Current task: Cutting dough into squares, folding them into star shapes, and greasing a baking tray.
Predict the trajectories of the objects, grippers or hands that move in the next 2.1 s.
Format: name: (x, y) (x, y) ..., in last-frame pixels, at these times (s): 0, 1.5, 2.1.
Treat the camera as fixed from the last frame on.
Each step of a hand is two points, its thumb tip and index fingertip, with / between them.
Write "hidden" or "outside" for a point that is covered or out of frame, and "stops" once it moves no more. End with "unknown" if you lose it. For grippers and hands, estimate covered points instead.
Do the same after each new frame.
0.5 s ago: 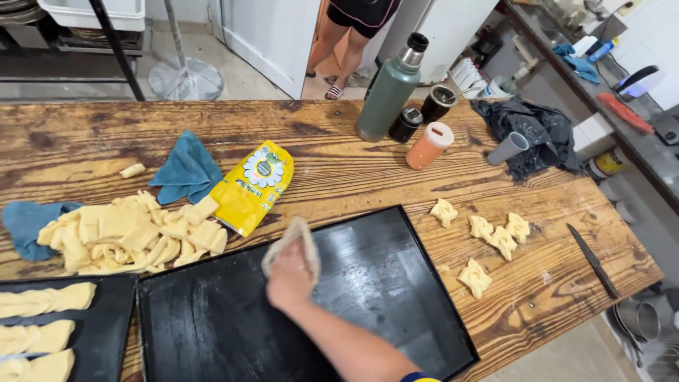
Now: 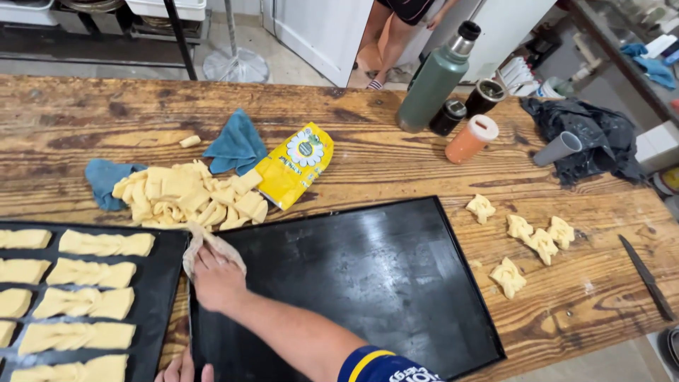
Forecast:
beige greasing cloth: (211, 255) (411, 223) (259, 336)
left hand: (210, 370)/(205, 364) (193, 367)/(178, 351) (192, 368)/(178, 347)
right hand: (194, 274)/(195, 255) (397, 235)/(401, 217) (273, 364)/(244, 351)

